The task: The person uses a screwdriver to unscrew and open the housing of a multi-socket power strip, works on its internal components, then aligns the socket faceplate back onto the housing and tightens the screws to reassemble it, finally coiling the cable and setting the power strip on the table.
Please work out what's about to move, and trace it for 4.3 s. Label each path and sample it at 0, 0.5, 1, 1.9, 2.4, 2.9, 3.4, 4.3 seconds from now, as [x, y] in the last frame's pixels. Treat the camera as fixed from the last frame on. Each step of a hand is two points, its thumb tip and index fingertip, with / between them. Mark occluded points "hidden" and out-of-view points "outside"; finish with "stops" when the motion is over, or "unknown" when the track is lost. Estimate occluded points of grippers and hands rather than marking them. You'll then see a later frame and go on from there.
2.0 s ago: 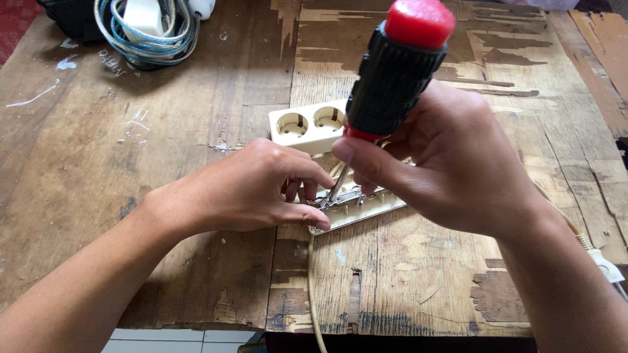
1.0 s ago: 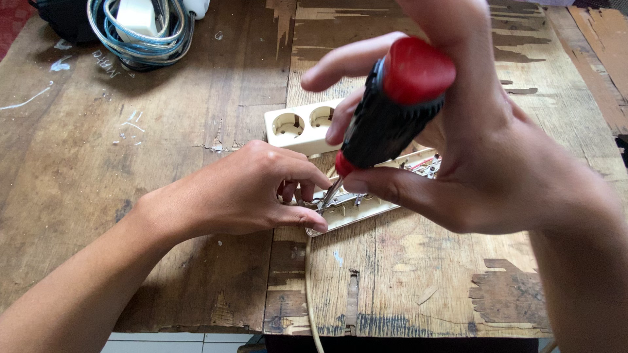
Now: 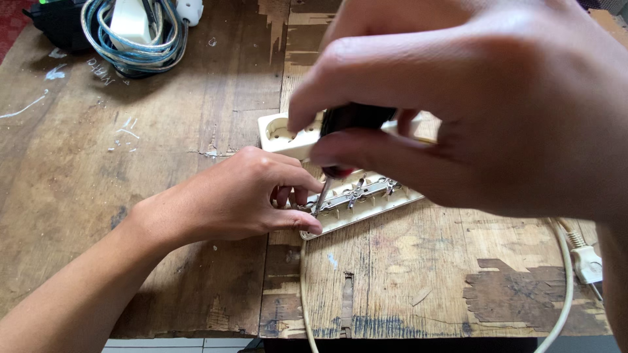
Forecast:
red and black screwdriver: [348, 123] [339, 123] [333, 168] [347, 117] [346, 127] [330, 141] [340, 132] [315, 129]
power strip base with metal contacts and cord: [363, 198] [358, 204] [362, 200] [361, 200] [353, 207] [350, 207] [366, 198] [339, 215]
left hand: [321, 234]/[326, 197] [320, 229]/[320, 194] [318, 232]/[311, 201] [320, 234]/[318, 195] [320, 231]/[321, 187] [319, 232]/[318, 201] [313, 233]/[314, 198] [320, 234]/[333, 184]
right hand: [339, 177]/[333, 97] [343, 193]/[332, 118] [315, 179]/[310, 111] [331, 176]/[325, 123] [313, 165]/[304, 115] [315, 174]/[306, 123] [372, 157]/[319, 110] [297, 183]/[329, 83]

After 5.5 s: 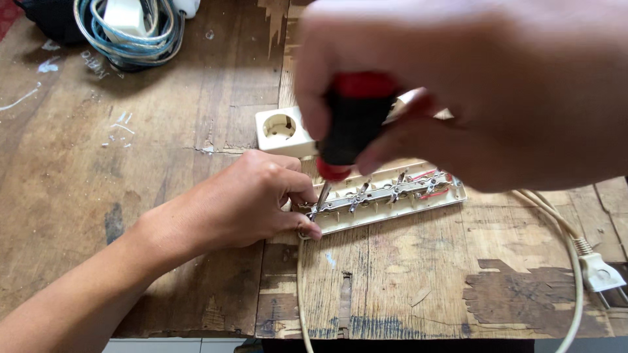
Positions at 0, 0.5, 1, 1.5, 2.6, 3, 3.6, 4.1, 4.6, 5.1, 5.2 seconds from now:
red and black screwdriver: [351, 127] [353, 123] [350, 116] [336, 147] [457, 104] [466, 100] [450, 98] [451, 78] [445, 109] [418, 119] [420, 120]
power strip base with metal contacts and cord: [378, 198] [359, 209] [336, 209] [364, 206] [379, 196] [382, 197] [380, 196] [382, 197] [381, 197] stops
right hand: [352, 188]/[318, 137] [353, 186]/[341, 96] [313, 144]/[363, 69] [353, 169]/[326, 126] [457, 129]/[450, 75] [457, 120]/[454, 69] [456, 117]/[443, 65] [454, 92]/[456, 47] [453, 130]/[424, 95] [424, 166]/[419, 101] [415, 165]/[416, 97]

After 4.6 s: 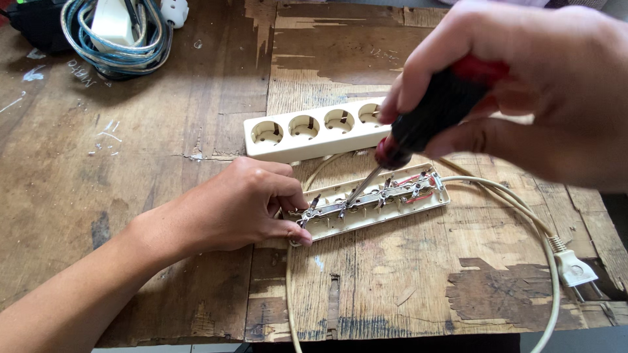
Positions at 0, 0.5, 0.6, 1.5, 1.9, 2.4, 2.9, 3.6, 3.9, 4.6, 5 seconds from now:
red and black screwdriver: [424, 116] [399, 125] [401, 126] [502, 111] [492, 119] [462, 116] [451, 123] [471, 135] [417, 166] [409, 168] [406, 167]
left hand: [307, 239]/[298, 212] [306, 239]/[299, 212] [306, 238]/[299, 213] [304, 244]/[297, 215] [300, 246]/[299, 215] [297, 246]/[295, 211] [291, 244]/[294, 210] [343, 258]/[352, 190] [348, 245]/[361, 195] [349, 249]/[366, 215] [345, 250]/[363, 221]
right hand: [432, 136]/[404, 103] [406, 169]/[399, 108] [398, 169]/[396, 105] [496, 138]/[511, 68] [488, 141]/[484, 83] [460, 147]/[450, 81] [429, 157]/[447, 92] [442, 159]/[441, 114] [392, 188]/[388, 160] [387, 186]/[391, 169] [382, 188]/[388, 163]

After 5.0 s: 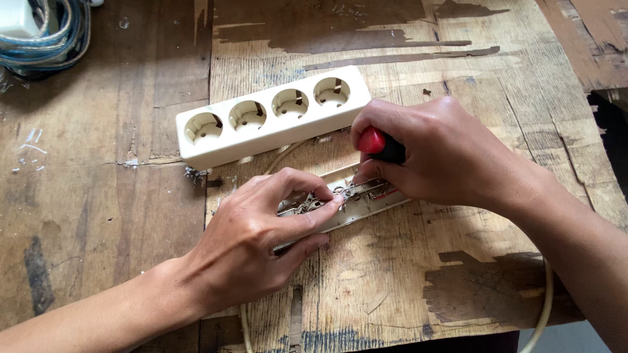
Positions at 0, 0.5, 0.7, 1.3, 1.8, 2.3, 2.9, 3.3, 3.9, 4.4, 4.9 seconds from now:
red and black screwdriver: [385, 146] [379, 145] [379, 146] [383, 151] [379, 147] [382, 152] [393, 157] [390, 157] [389, 154] [389, 155] [448, 90]
left hand: [322, 244]/[338, 213] [320, 245]/[343, 210] [324, 244]/[346, 211] [324, 245]/[343, 204] [316, 243]/[344, 226] [320, 246]/[337, 199] [326, 248]/[361, 220] [327, 250]/[359, 220] [327, 249]/[352, 218] [324, 249]/[349, 220] [323, 254]/[344, 217]
right hand: [360, 172]/[364, 144] [354, 166]/[360, 142] [357, 170]/[363, 144] [356, 169]/[361, 146] [350, 165]/[365, 144] [353, 175]/[356, 147] [364, 189]/[346, 159] [362, 194]/[341, 163] [364, 188]/[348, 160] [364, 188]/[351, 160] [397, 125]/[396, 90]

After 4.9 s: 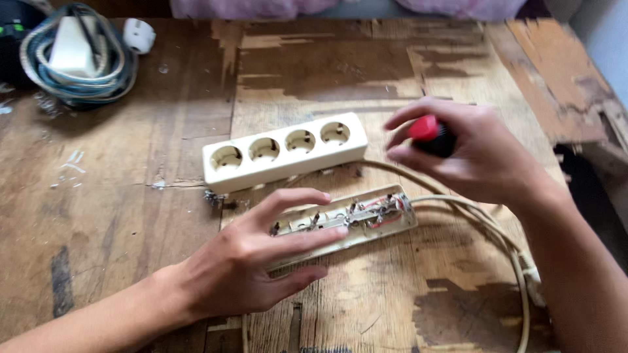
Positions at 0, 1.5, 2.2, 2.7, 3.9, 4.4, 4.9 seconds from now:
cream four-socket faceplate: [285, 150] [351, 217] [349, 228] [349, 240] [345, 238] [349, 233] [342, 235]
power strip base with metal contacts and cord: [341, 224] hidden hidden [343, 201] stops
left hand: [321, 278]/[342, 243] [311, 266]/[297, 192] [309, 280]/[299, 204] [305, 294]/[300, 218] [291, 290]/[299, 215] [298, 286]/[303, 211] [291, 288]/[295, 215]
right hand: [391, 164]/[391, 133] [428, 242]/[391, 173] [429, 251]/[389, 184] [429, 260]/[387, 194] [427, 269]/[373, 198] [435, 259]/[388, 188] [435, 261]/[388, 192]

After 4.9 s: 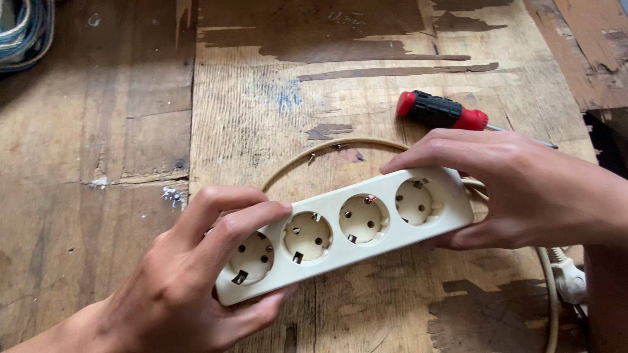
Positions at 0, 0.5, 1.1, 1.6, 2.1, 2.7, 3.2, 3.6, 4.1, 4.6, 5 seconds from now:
cream four-socket faceplate: [339, 231] [325, 244] [326, 260] [311, 255] [298, 248] [293, 262] [291, 278] [296, 274] [316, 245] [325, 238] [329, 232]
left hand: [281, 291]/[281, 210] [266, 293]/[268, 217] [266, 290]/[284, 229] [250, 280]/[257, 221] [238, 271]/[251, 220] [220, 279]/[232, 251] [199, 264]/[200, 246] [216, 271]/[219, 251] [267, 279]/[280, 218] [278, 295]/[296, 217] [275, 303]/[300, 213]
right hand: [440, 248]/[389, 173] [433, 272]/[373, 182] [432, 297]/[371, 197] [427, 282]/[364, 187] [404, 274]/[347, 184] [393, 299]/[332, 203] [387, 262]/[336, 212] [395, 295]/[338, 210] [395, 272]/[347, 190] [396, 260]/[356, 186] [398, 255]/[356, 177]

